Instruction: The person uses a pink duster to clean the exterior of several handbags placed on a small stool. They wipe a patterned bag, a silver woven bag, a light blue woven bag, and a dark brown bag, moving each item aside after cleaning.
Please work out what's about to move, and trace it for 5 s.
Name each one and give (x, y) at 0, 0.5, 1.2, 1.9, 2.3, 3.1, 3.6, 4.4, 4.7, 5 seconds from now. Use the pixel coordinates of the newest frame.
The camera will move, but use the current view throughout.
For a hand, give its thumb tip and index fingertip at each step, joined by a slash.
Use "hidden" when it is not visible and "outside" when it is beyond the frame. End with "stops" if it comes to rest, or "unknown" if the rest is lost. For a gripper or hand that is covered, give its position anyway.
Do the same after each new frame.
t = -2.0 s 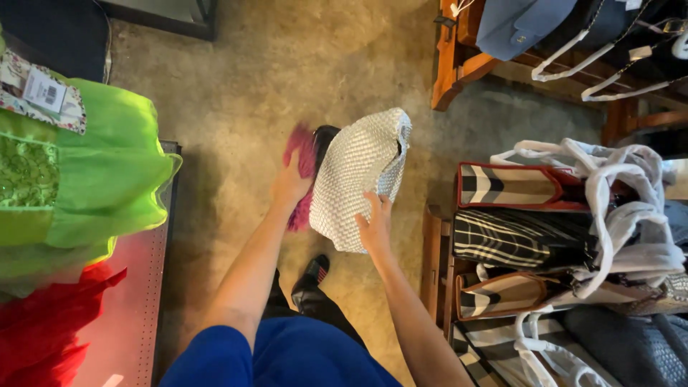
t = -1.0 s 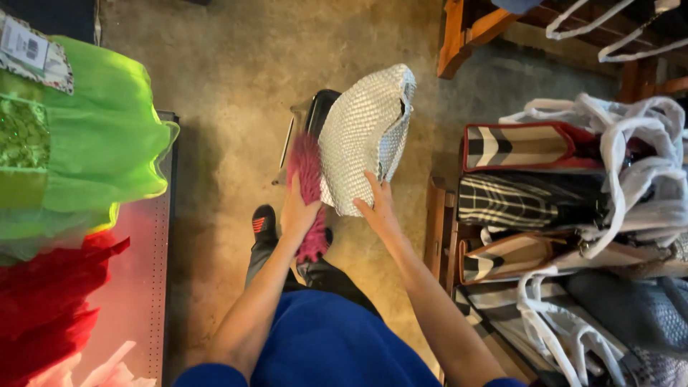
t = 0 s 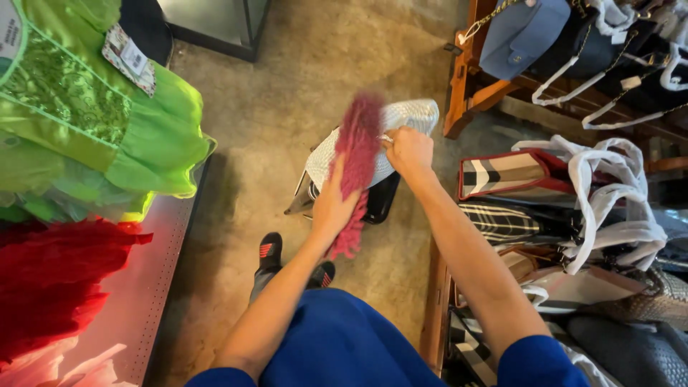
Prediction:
pink fluffy duster: (356, 172) (325, 131) (363, 143) (334, 172) (335, 119) (366, 182) (360, 172) (365, 157) (358, 156) (345, 208)
silver woven bag: (376, 145) (385, 148) (386, 160) (382, 166) (382, 170) (379, 152) (383, 143) (381, 133) (376, 152) (377, 146)
left hand: (358, 193)/(338, 154) (334, 146)/(306, 111) (373, 166)/(356, 129) (338, 183)/(330, 151) (341, 132)/(345, 105) (368, 200)/(362, 161) (355, 192)/(356, 158) (361, 172)/(352, 139) (368, 153)/(353, 130) (350, 206)/(344, 176)
right hand: (380, 143)/(387, 137) (411, 106)/(418, 101) (416, 123)/(420, 121) (423, 141)/(428, 139) (424, 156)/(428, 152) (396, 142)/(408, 128) (430, 131)/(443, 110) (385, 187)/(389, 183) (379, 201)/(380, 198) (385, 189)/(388, 180)

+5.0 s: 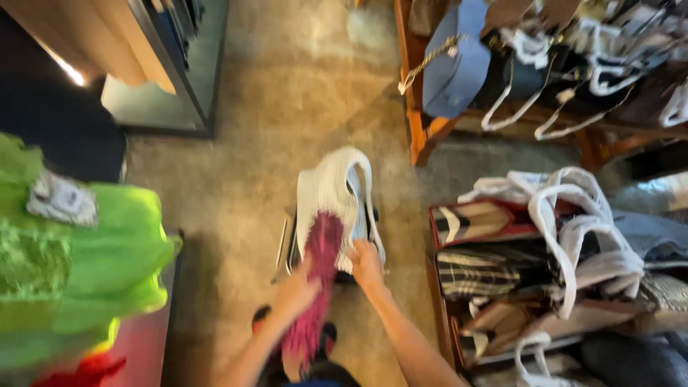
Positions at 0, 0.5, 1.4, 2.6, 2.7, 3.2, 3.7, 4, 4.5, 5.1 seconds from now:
pink fluffy duster: (314, 285) (305, 294) (282, 295) (296, 282) (278, 302) (300, 279) (312, 267) (262, 266) (278, 203) (296, 218)
silver woven bag: (334, 210) (327, 201) (333, 227) (334, 234) (329, 238) (337, 222) (326, 242) (328, 232) (349, 218) (367, 241)
left hand: (318, 281)/(307, 250) (312, 308)/(299, 269) (298, 296)/(280, 263) (297, 297)/(286, 266) (292, 290)/(276, 263) (312, 294)/(289, 265) (315, 291)/(295, 255) (288, 281)/(246, 264) (293, 223)/(260, 202) (317, 238)/(284, 204)
right hand: (352, 252)/(353, 242) (346, 252)/(353, 252) (358, 238)/(358, 237) (341, 277)/(348, 278) (343, 280)/(349, 277) (351, 249)/(354, 240) (363, 227)/(362, 220) (383, 221)/(381, 218) (404, 214)/(402, 214) (335, 258)/(343, 223)

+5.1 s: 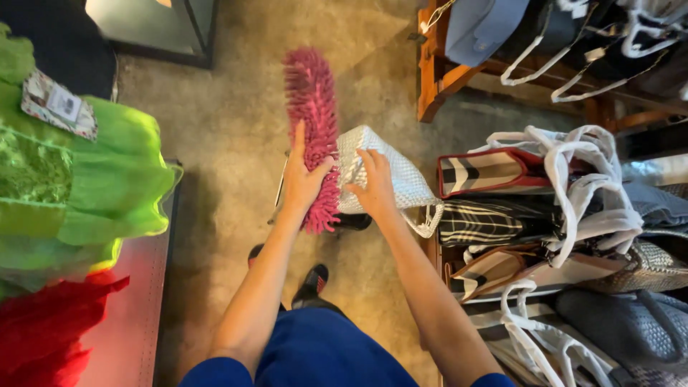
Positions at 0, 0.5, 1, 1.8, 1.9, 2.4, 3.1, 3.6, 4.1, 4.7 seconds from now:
pink fluffy duster: (314, 138) (360, 161) (328, 182) (361, 141) (355, 140) (327, 139) (345, 122) (341, 137) (374, 126) (365, 131)
silver woven bag: (382, 172) (380, 178) (376, 173) (398, 176) (395, 173) (381, 179) (384, 193) (358, 185) (351, 187) (361, 179)
left hand: (333, 162)/(302, 121) (348, 188)/(336, 140) (327, 204)/(314, 169) (365, 172)/(348, 123) (360, 171)/(342, 124) (338, 160)/(321, 124) (338, 151)/(332, 120) (333, 159)/(328, 128) (365, 141)/(383, 108) (363, 144)/(383, 127)
right hand: (347, 188)/(360, 151) (355, 189)/(370, 152) (357, 188)/(382, 151) (430, 205)/(436, 190) (432, 202)/(434, 190) (424, 188)/(429, 176) (354, 150)/(365, 132) (370, 233)/(397, 197) (385, 225)/(385, 214) (397, 205)/(402, 190)

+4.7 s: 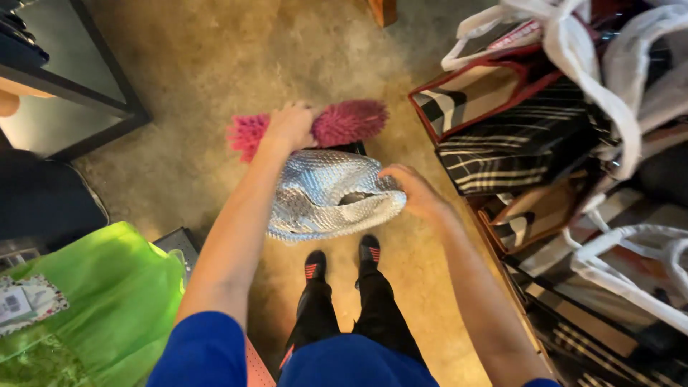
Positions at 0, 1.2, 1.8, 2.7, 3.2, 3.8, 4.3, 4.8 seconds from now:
pink fluffy duster: (308, 128) (324, 118) (324, 118) (324, 118) (324, 118) hidden hidden hidden
silver woven bag: (331, 196) (317, 187) (315, 201) (557, 378) outside outside outside outside
left hand: (314, 146)/(323, 111) (269, 161)/(284, 130) (242, 206)/(246, 197) (495, 286)/(489, 269) outside/(679, 379) outside outside outside
right hand: (387, 194)/(381, 177) (400, 182)/(376, 158) (373, 205)/(374, 193) (575, 379)/(574, 367) outside outside outside outside

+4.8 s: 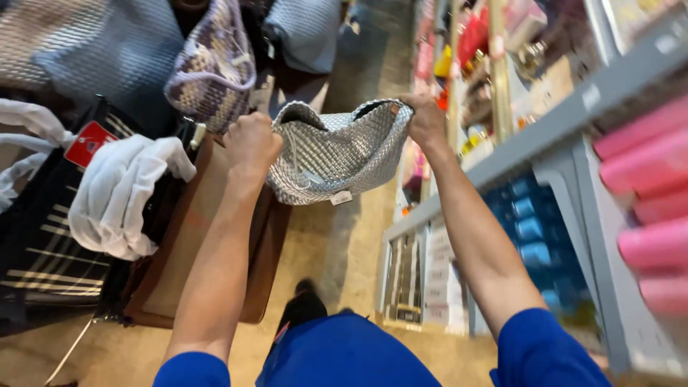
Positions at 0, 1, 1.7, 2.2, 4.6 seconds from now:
silver woven bag: (337, 151) (294, 31) outside outside hidden
light blue woven bag: (304, 32) (304, 32) (359, 20) (342, 36) outside
left hand: (264, 132)/(263, 130) (267, 109)/(251, 119) (323, 43)/(314, 25) (329, 62)/(318, 46) outside
right hand: (391, 108)/(395, 100) (322, 33)/(317, 24) (344, 35)/(332, 13) (358, 32)/(350, 21) outside

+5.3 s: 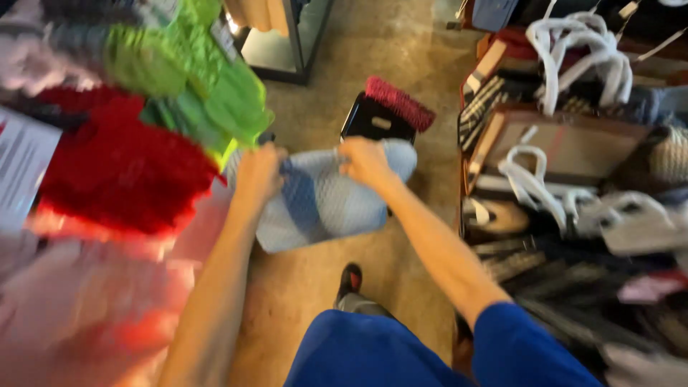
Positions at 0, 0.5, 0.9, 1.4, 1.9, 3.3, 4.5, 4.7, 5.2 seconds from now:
pink fluffy duster: (399, 103) (399, 103) (399, 103) (399, 105) (408, 99) (377, 84) (376, 101) (349, 105) (372, 105)
light blue woven bag: (323, 193) (346, 114) (358, 114) (376, 107) (381, 114) (374, 127) (373, 114) (378, 120) (373, 115)
left hand: (286, 183)/(284, 168) (314, 108)/(320, 96) (325, 114)/(336, 112) (393, 115)/(397, 113) (402, 107)/(411, 104) (378, 93)/(375, 71) (367, 113)/(369, 91) (357, 113)/(350, 93) (372, 118)/(372, 94)
right hand: (340, 176)/(339, 159) (363, 114)/(366, 104) (367, 120)/(370, 114) (380, 112)/(381, 107) (376, 113)/(381, 113) (388, 128)/(393, 122) (389, 118)/(396, 112) (389, 124)/(396, 119) (389, 123)/(397, 112)

